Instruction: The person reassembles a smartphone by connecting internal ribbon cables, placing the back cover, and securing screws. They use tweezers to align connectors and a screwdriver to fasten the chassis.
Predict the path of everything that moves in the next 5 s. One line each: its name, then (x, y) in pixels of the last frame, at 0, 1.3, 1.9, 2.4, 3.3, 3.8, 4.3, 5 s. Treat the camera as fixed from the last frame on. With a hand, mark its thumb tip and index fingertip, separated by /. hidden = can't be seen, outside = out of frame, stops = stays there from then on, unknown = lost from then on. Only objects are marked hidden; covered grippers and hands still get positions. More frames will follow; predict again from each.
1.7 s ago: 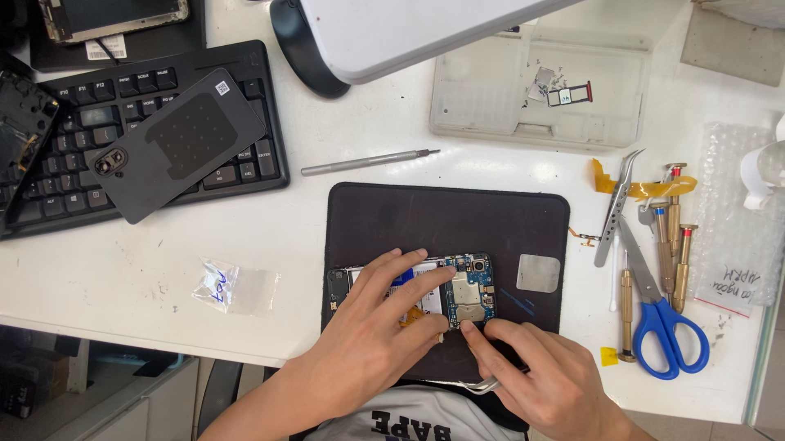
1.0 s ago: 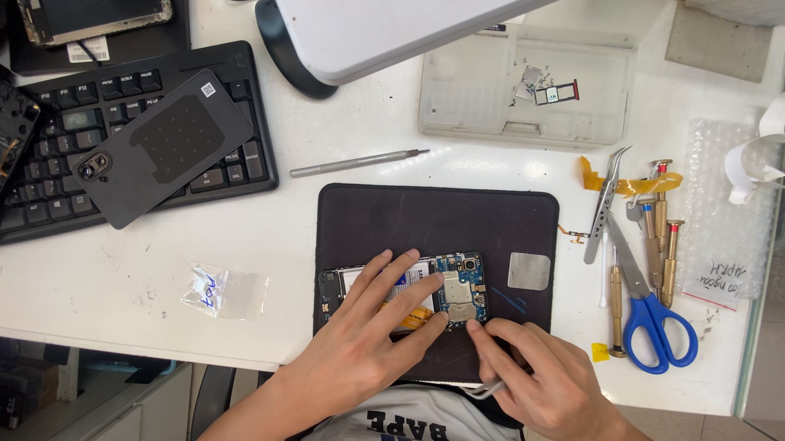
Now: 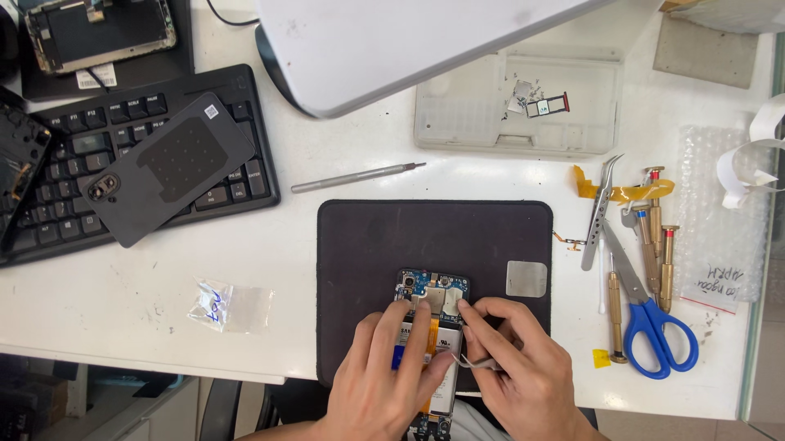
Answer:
curved metal tweezers: (486, 364) (486, 366) (486, 366) (460, 369) (484, 342) (485, 350) (478, 360) (470, 386)
left hand: (449, 358)/(421, 311) (411, 365)/(409, 314) (404, 357)/(399, 317) (409, 360)/(401, 317) (399, 372)/(391, 323) (396, 369)/(393, 315) (398, 365)/(403, 312) (394, 364)/(398, 307)
right hand: (468, 338)/(463, 301) (480, 344)/(456, 297) (473, 340)/(462, 300) (446, 358)/(426, 306) (464, 347)/(433, 305) (470, 351)/(430, 310) (458, 357)/(435, 309) (454, 354)/(432, 325)

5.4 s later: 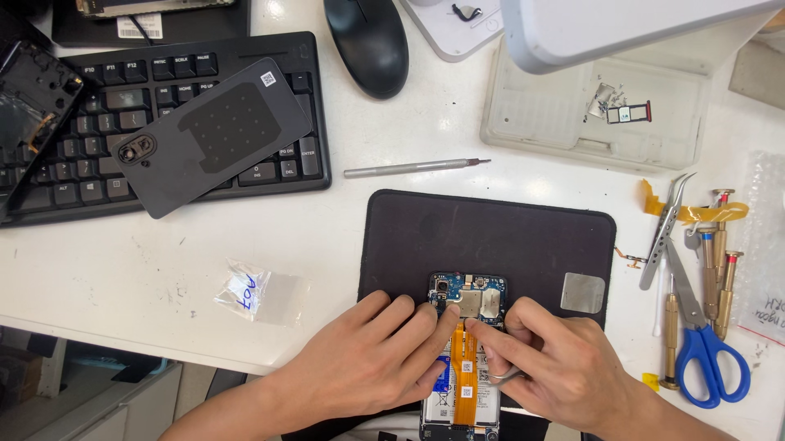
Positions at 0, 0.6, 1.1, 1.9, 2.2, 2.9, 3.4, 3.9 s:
curved metal tweezers: (510, 375) (519, 379) (503, 382) (504, 381) (561, 395) (526, 397) (514, 397) (500, 400)
right hand: (496, 355)/(477, 325) (499, 351)/(476, 323) (484, 363)/(458, 324) (482, 361)/(456, 326) (531, 346)/(514, 324) (499, 362)/(493, 329) (493, 359)/(492, 327) (497, 366)/(495, 330)

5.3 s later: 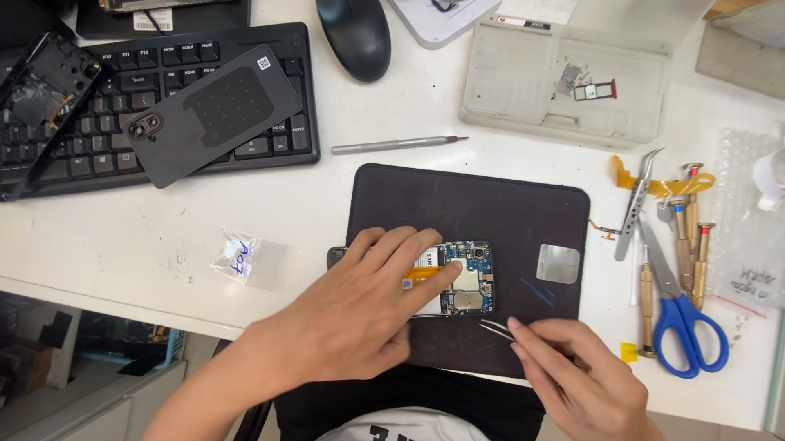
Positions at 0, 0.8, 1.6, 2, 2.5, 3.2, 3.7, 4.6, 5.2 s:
curved metal tweezers: (527, 343) (511, 337) stops
left hand: (399, 336)/(451, 266) (432, 355)/(449, 322) (441, 350)/(450, 325) (435, 354)/(449, 324) (437, 351)/(451, 322) (431, 352)/(450, 319) (433, 348)/(452, 320) (433, 351)/(452, 323) (439, 342)/(444, 322)
right hand: (520, 343)/(518, 317) (502, 345)/(498, 321) (500, 351)/(492, 324) (500, 349)/(493, 324) (498, 350)/(492, 325) (502, 351)/(492, 321) (498, 351)/(491, 322) (499, 346)/(493, 318) (504, 343)/(502, 316)

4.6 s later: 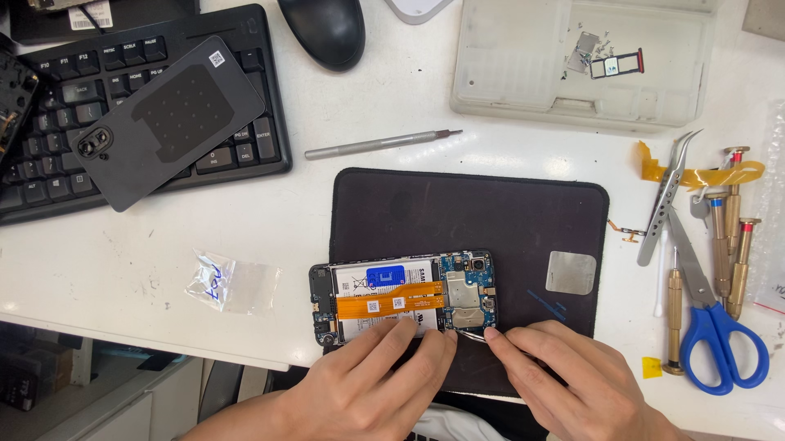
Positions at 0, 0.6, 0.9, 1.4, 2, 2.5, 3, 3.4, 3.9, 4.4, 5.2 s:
left hand: (429, 372)/(449, 341) (435, 362)/(440, 340) (430, 360)/(448, 334) (433, 353)/(455, 329) (434, 358)/(454, 331) (430, 349)/(453, 326) (432, 358)/(453, 327) (436, 347)/(454, 332) (435, 349)/(454, 336) (429, 362)/(451, 333) (426, 359)/(447, 335)

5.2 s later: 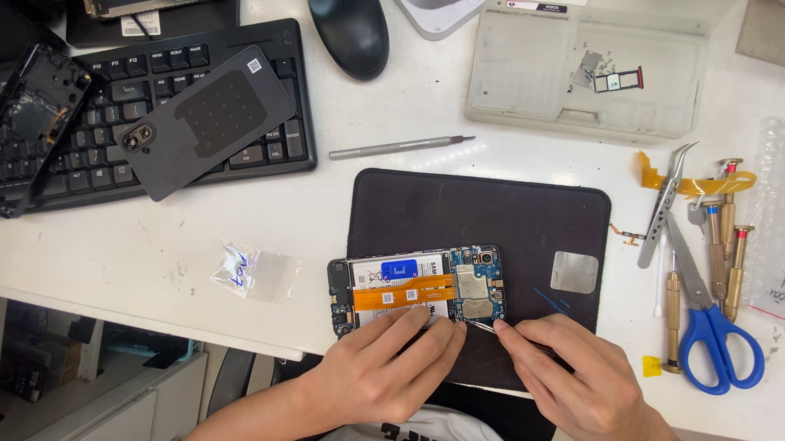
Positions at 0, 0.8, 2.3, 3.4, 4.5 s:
left hand: (437, 351)/(457, 328) (439, 351)/(460, 325) (436, 351)/(458, 325) (436, 345)/(456, 322) (441, 335)/(463, 316)

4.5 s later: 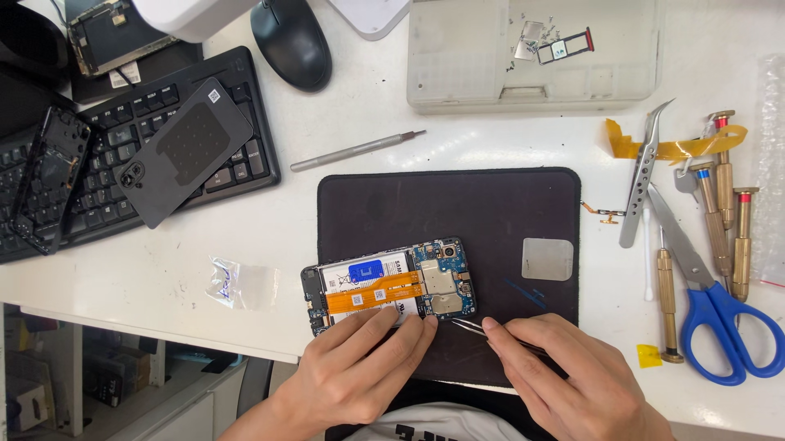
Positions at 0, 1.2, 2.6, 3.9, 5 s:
opened smartphone with exposed board: (389, 289) (393, 290) (394, 286) (389, 290) (421, 278)
curved metal tweezers: (518, 343) (518, 344) (503, 350) (604, 395) (535, 344)
left hand: (416, 342)/(432, 321) (409, 350)/(429, 324) (391, 351)/(405, 326) (383, 347)/(380, 322) (415, 336)/(429, 313)
right hand: (504, 355)/(494, 319) (511, 359)/(497, 322) (482, 354)/(478, 335) (614, 391)/(626, 379) (514, 335)/(518, 320)

